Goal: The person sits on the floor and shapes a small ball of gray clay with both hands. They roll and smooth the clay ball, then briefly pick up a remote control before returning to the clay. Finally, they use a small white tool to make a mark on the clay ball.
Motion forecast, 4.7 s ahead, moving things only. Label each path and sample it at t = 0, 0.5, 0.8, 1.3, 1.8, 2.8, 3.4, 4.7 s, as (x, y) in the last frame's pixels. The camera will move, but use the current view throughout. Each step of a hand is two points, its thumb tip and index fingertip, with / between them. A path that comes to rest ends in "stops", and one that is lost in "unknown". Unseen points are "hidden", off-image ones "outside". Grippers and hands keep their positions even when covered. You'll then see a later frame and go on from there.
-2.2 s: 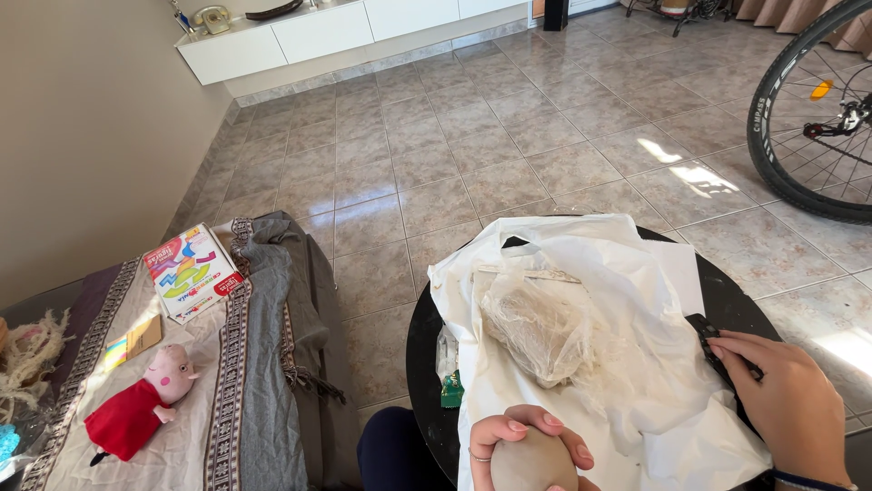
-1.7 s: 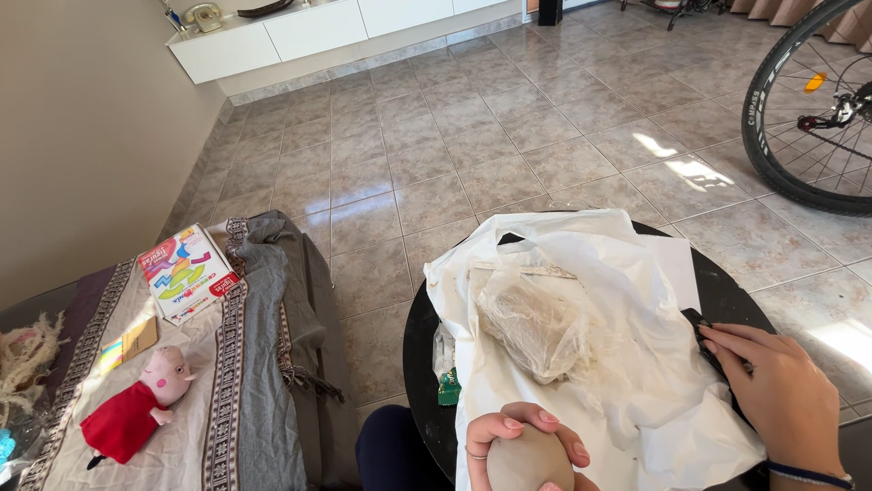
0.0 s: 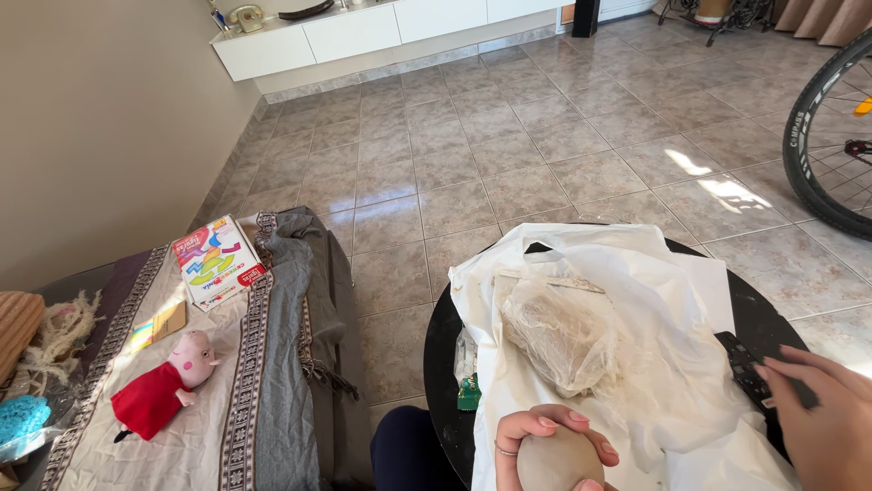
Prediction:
gray clay ball: (559, 465) (558, 453) (561, 449) (526, 438) (535, 427) (546, 427) (571, 436) (602, 477)
left hand: (600, 471)/(550, 424) (591, 455)/(549, 412) (568, 455)/(550, 410) (474, 440)/(501, 406) (475, 440)/(502, 398) (491, 439)/(514, 398) (547, 452)/(557, 423) (629, 486)/(598, 436)
right hand: (766, 371)/(773, 367) (796, 448)/(797, 430) (583, 485)/(578, 464) (540, 460)/(530, 431) (562, 477)/(570, 400) (631, 469)/(604, 424) (674, 477)/(618, 459) outside/(641, 421)

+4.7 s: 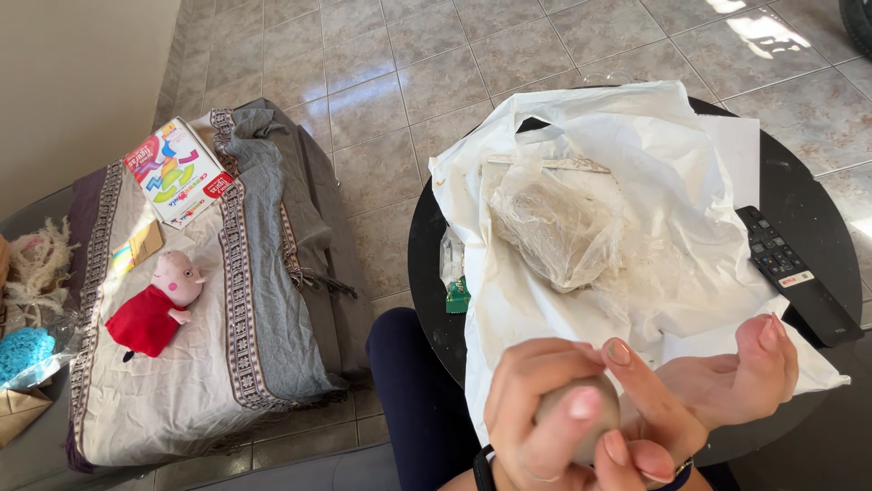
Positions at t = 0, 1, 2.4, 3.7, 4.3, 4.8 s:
gray clay ball: (578, 419) (577, 418) (587, 418) (497, 327) (484, 327) (474, 326)
left hand: (611, 421)/(574, 377) (653, 369)/(611, 357) (618, 411)/(644, 335) (455, 299)/(468, 296) (447, 299)/(457, 301) (435, 305)/(446, 303)
right hand: (646, 447)/(632, 342) (634, 403)/(625, 349) (667, 341)/(622, 311) (510, 367)/(501, 319) (497, 364)/(483, 327) (480, 372)/(469, 338)

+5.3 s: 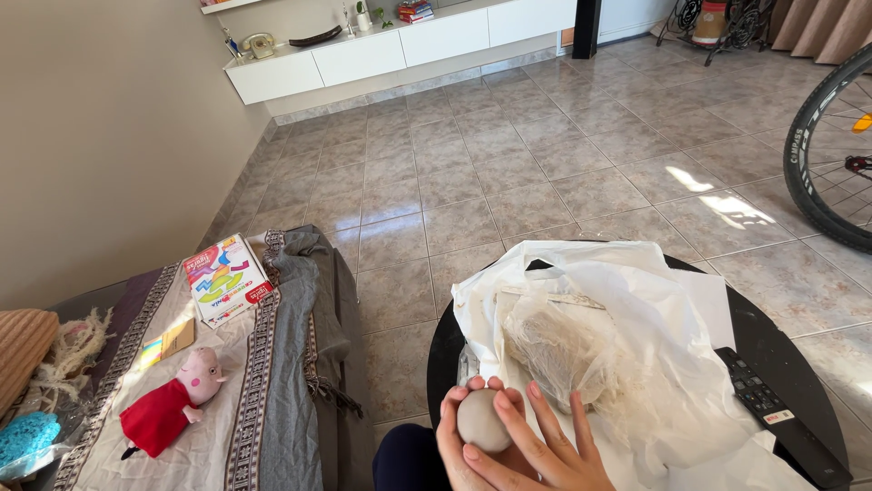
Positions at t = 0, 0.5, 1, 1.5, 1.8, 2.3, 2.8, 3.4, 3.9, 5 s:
gray clay ball: (486, 420) (521, 419) (554, 443) (567, 452) (569, 456) (574, 466) (572, 477) (578, 486) outside (577, 434)
left hand: (446, 405)/(461, 397) (541, 431)/(502, 376) (533, 423)/(552, 404) (563, 427)/(573, 416) (571, 431)/(577, 421) (582, 445)/(587, 432) (577, 463)/(593, 454) (607, 486)/(604, 456) outside/(635, 457) (558, 424)/(575, 376)
right hand: (483, 469)/(468, 445) (591, 472)/(588, 386) (580, 483)/(582, 397) (590, 475)/(573, 429) (602, 462)/(578, 434) (615, 465)/(595, 433) (616, 472)/(584, 400) (622, 472)/(591, 437) (616, 457)/(607, 431) (581, 476)/(590, 401)

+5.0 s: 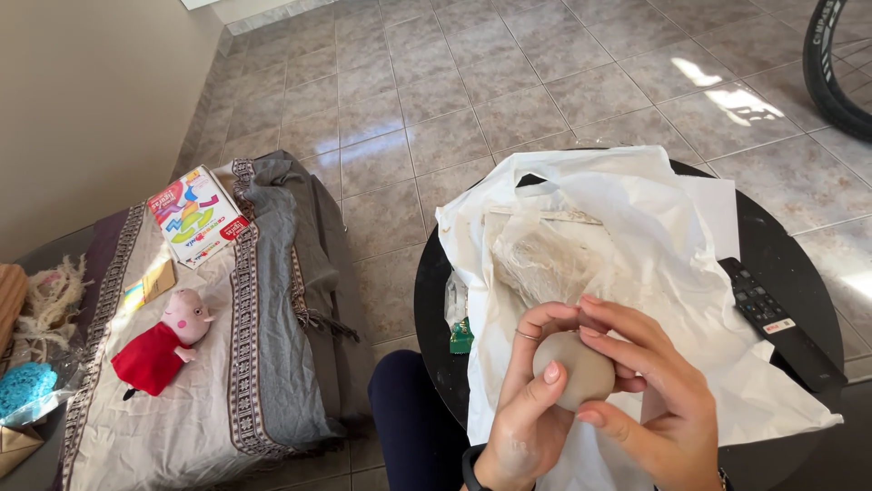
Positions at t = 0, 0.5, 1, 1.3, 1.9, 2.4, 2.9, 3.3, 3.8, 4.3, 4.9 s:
gray clay ball: (574, 370) (577, 370) (586, 374) (601, 371) (579, 378) (597, 373) (576, 376) (577, 365) (591, 380) (577, 371) (600, 364)
left hand: (553, 362)/(573, 308) (562, 369)/(571, 315) (571, 379)/(579, 328) (568, 397)/(580, 314) (598, 394)/(584, 347) (582, 380)/(598, 344) (549, 366)/(569, 347) (561, 375)/(563, 303) (625, 404)/(596, 329) (606, 407)/(568, 313) (615, 402)/(579, 326)
right hand: (577, 410)/(589, 334) (600, 406)/(595, 332) (621, 375)/(609, 344) (657, 403)/(610, 326) (669, 409)/(603, 342) (614, 391)/(601, 326) (602, 405)/(577, 332) (595, 400)/(583, 318) (639, 371)/(608, 345) (643, 367)/(600, 319) (636, 386)/(602, 323)

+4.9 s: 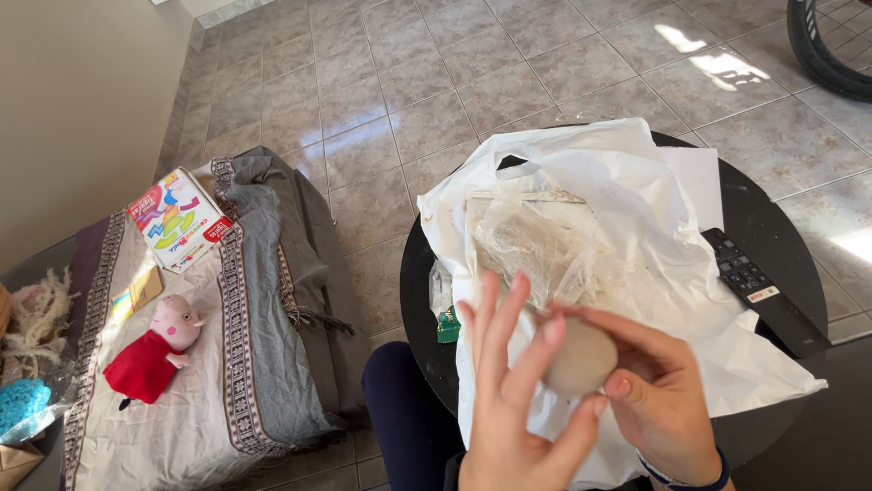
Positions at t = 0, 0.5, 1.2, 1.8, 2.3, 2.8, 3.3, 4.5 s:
gray clay ball: (579, 357) (594, 351) (593, 352) (586, 342) (589, 355) (599, 376) (579, 348) (573, 372)
left hand: (596, 396)/(550, 323) (606, 393)/(591, 319) (590, 391)/(600, 331) (621, 389)/(569, 289) (613, 403)/(589, 310) (602, 427)/(608, 351) (592, 381)/(558, 298) (577, 416)/(575, 341)
right hand: (616, 377)/(582, 313) (634, 385)/(624, 323) (641, 351)/(648, 270) (616, 360)/(663, 266) (638, 354)/(648, 280) (650, 327)/(659, 271) (576, 388)/(584, 300) (623, 366)/(609, 327)

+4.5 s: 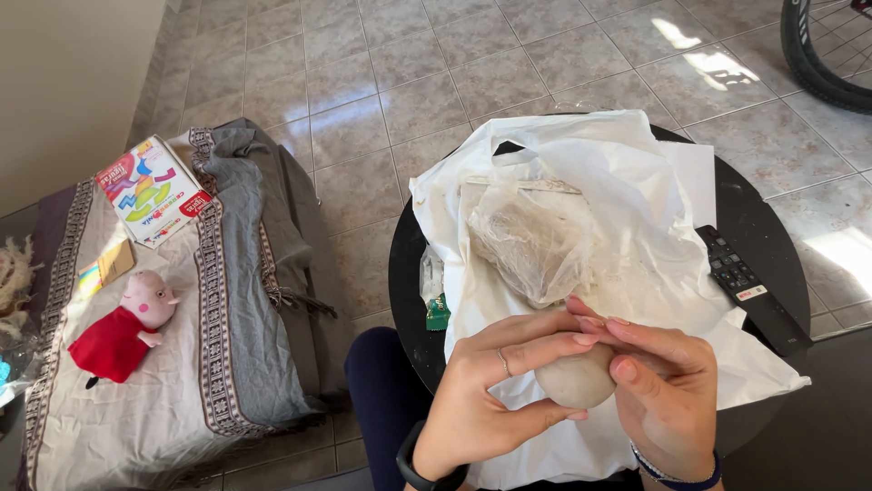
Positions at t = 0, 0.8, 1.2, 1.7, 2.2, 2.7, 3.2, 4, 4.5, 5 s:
gray clay ball: (575, 370) (576, 340) (584, 345) (593, 360) (589, 325) (586, 333) (597, 341) (583, 330) (577, 330) (584, 339)
left hand: (579, 415)/(583, 339) (580, 380)/(504, 252) (599, 387)/(549, 264) (601, 403)/(588, 306) (615, 400)/(577, 292) (620, 379)/(557, 292) (616, 375)/(581, 306) (612, 380)/(570, 297) (564, 351)/(552, 303) (585, 375)/(553, 288)
right hand: (624, 365)/(611, 325) (573, 380)/(587, 301) (607, 367)/(604, 316) (634, 342)/(626, 311) (625, 335)/(604, 294) (661, 331)/(616, 276) (614, 360)/(597, 291) (649, 320)/(594, 287) (602, 346)/(583, 282) (639, 321)/(581, 289)

